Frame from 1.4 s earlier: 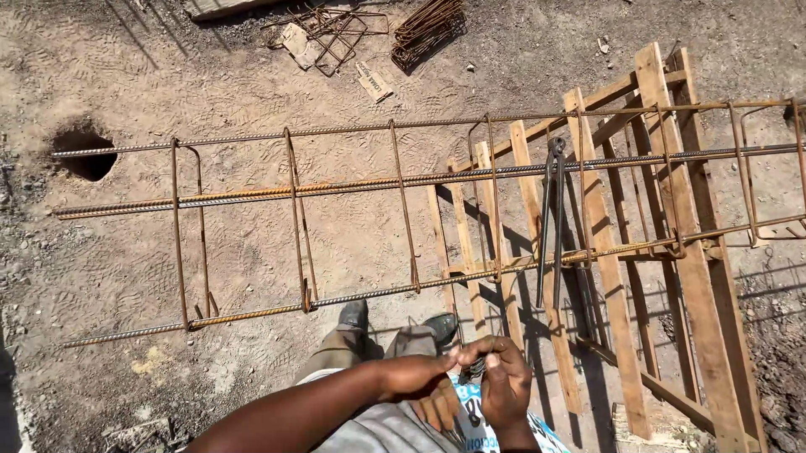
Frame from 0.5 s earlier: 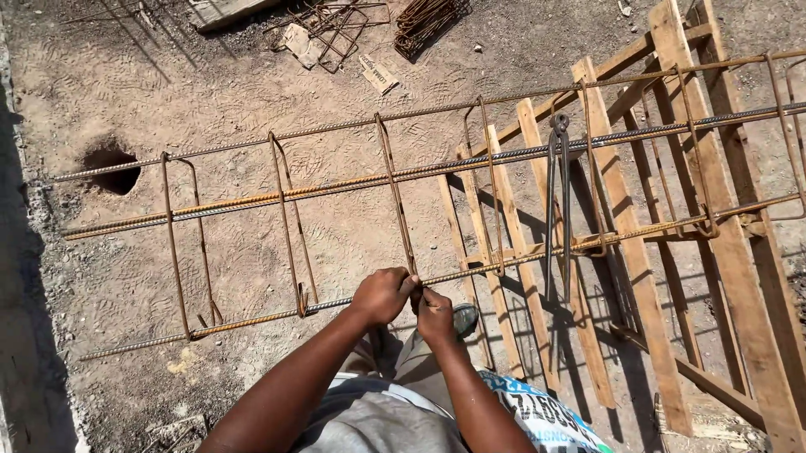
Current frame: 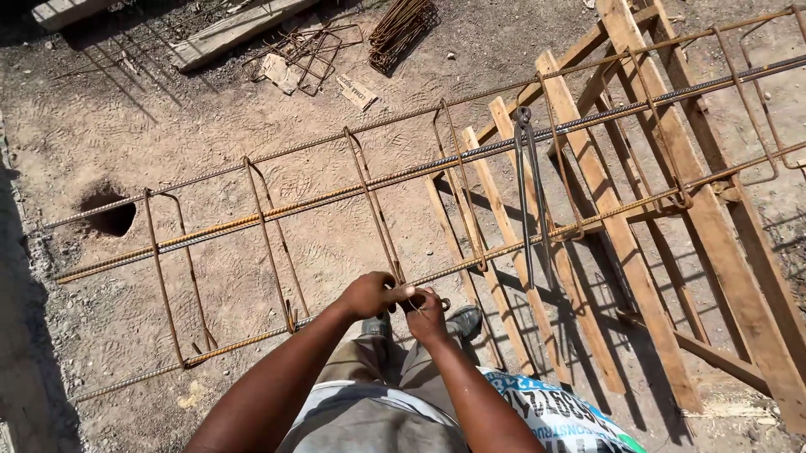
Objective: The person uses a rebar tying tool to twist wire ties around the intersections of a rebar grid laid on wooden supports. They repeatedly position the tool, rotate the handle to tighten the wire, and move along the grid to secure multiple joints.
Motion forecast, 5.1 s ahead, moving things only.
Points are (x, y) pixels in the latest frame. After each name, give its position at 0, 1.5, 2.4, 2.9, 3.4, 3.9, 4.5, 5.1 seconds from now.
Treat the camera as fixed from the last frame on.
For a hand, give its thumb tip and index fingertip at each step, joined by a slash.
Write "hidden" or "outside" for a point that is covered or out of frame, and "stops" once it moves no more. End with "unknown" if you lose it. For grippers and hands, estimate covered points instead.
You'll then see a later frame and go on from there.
long steel tying pincers: (530, 189) (530, 189) (530, 189) (531, 179) (441, 376) (424, 379) (427, 359) (422, 385)
bundle of tie wire: (409, 299) (450, 308) (396, 323) (405, 344) (395, 334) (394, 354) (411, 346) (418, 373)
left hand: (412, 290)/(397, 297) (395, 300)/(382, 293) (388, 311)/(399, 284) (371, 318)/(373, 304) (400, 345)/(396, 329) (387, 371)/(390, 345) (443, 354)/(421, 348) (434, 347)/(433, 353)
right hand: (404, 293)/(401, 306) (406, 306)/(403, 306) (392, 342)/(402, 305) (516, 215)/(553, 183) (447, 431)/(465, 376) (429, 441)/(443, 386) (423, 401)/(425, 375) outside/(436, 413)

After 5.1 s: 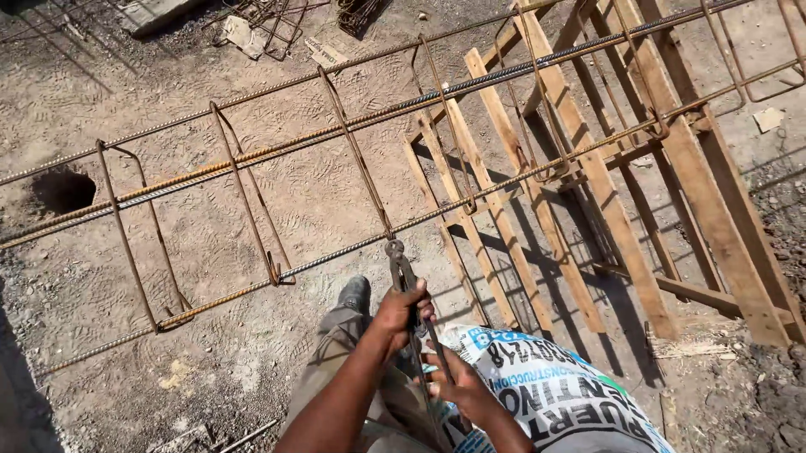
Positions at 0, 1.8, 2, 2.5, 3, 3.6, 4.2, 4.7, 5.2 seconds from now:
long steel tying pincers: (414, 321) hidden (521, 294) (626, 84) (626, 92) stops
bundle of tie wire: (411, 308) (465, 286) (418, 214) (454, 190) (446, 180) (428, 188) (432, 195) (439, 203) (433, 152)
left hand: (425, 284)/(424, 290) (467, 302)/(497, 282) (437, 210)/(432, 198) (454, 201)/(459, 192) (463, 193)/(457, 185) (427, 195)/(419, 190) (445, 188)/(426, 192) (439, 194)/(430, 193) (433, 139)/(423, 151)

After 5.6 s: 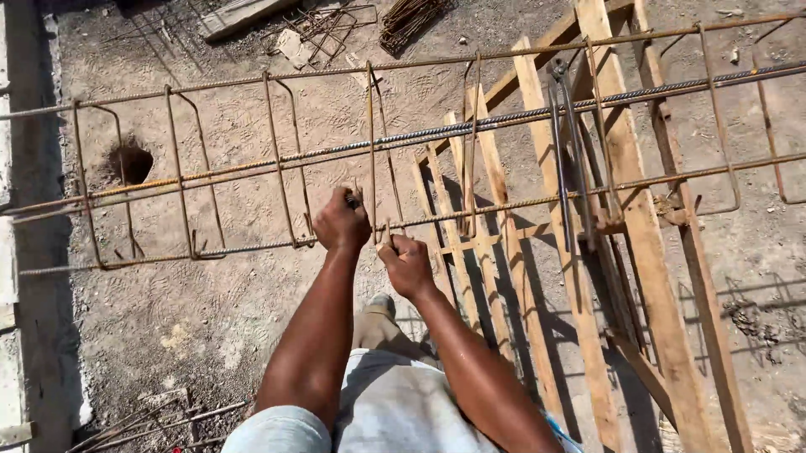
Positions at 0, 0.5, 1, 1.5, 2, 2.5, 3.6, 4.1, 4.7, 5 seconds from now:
bundle of tie wire: (353, 201) (361, 232) (390, 232) (395, 230) (385, 260) (368, 119) (430, 140) (460, 347) (322, 222) (452, 287)
left hand: (359, 212)/(351, 213) (372, 232)/(368, 230) (400, 243)/(396, 232) (400, 241)/(398, 233) (377, 264)/(387, 241) (414, 116)/(414, 82) (420, 136)/(426, 132) (461, 373)/(446, 343) (328, 216)/(343, 229) (453, 276)/(457, 284)
right hand: (384, 260)/(392, 274) (430, 298)/(437, 282) (409, 270)/(415, 246) (403, 269)/(410, 247) (462, 263)/(480, 234) (476, 260)/(492, 228) (510, 247)/(516, 225) (472, 352)/(469, 342) (442, 371)/(448, 337) (473, 303)/(464, 279)

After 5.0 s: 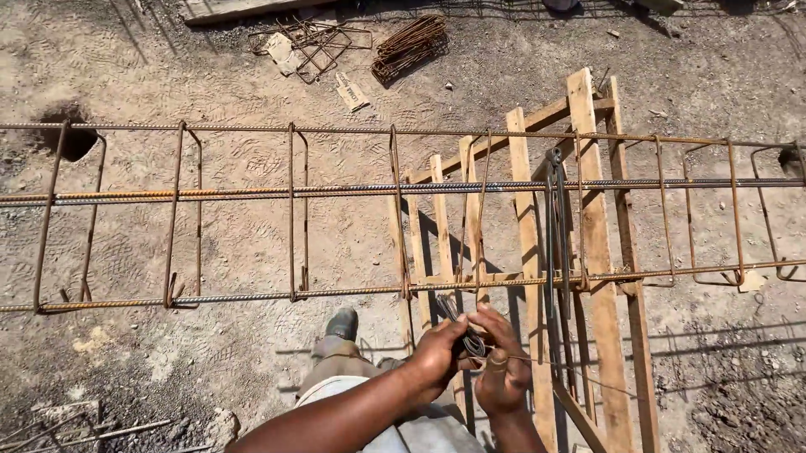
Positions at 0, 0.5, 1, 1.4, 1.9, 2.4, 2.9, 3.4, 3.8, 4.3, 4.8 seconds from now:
bundle of tie wire: (462, 327) (399, 291) (397, 297) (402, 295) (402, 295) (410, 306) (424, 305) (448, 307) (433, 311) (427, 317) (407, 332)
left hand: (463, 316)/(455, 318) (415, 299)/(392, 297) (405, 301)/(392, 299) (402, 293)/(399, 303) (405, 281)/(396, 288) (414, 310)/(400, 316) (392, 316)/(393, 309) (391, 313)/(382, 297) (393, 307)/(392, 294) (370, 319)/(397, 299) (362, 322)/(400, 311)
right hand: (494, 352)/(481, 325) (438, 362)/(430, 346) (402, 309)/(391, 307) (405, 302)/(396, 303) (407, 301)/(402, 307) (410, 305)/(409, 304) (398, 300)/(404, 309) (401, 298)/(414, 312) (395, 306)/(405, 313) (397, 300)/(401, 305) (394, 331)/(409, 307)

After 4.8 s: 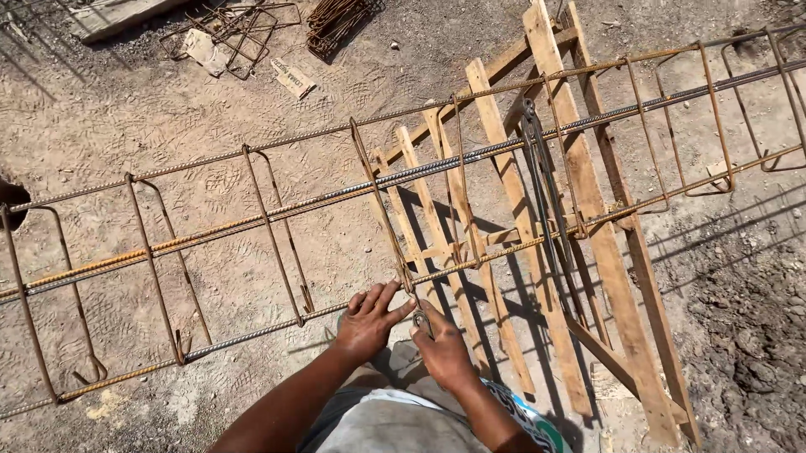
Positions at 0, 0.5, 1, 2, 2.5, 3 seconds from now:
long steel tying pincers: (544, 186) (536, 173) (547, 179) (441, 389) (442, 401) (443, 414)
bundle of tie wire: (423, 323) (403, 348) (403, 348) (403, 348) (405, 349) (444, 400)
left hand: (376, 326)/(410, 305) (369, 335)/(410, 299) (381, 333)/(366, 318) (393, 353)/(409, 318) (404, 362)/(403, 322) (455, 402)/(461, 403)
right hand: (412, 332)/(419, 301) (500, 227)/(520, 202) (540, 221)/(563, 192) outside/(426, 426) unknown

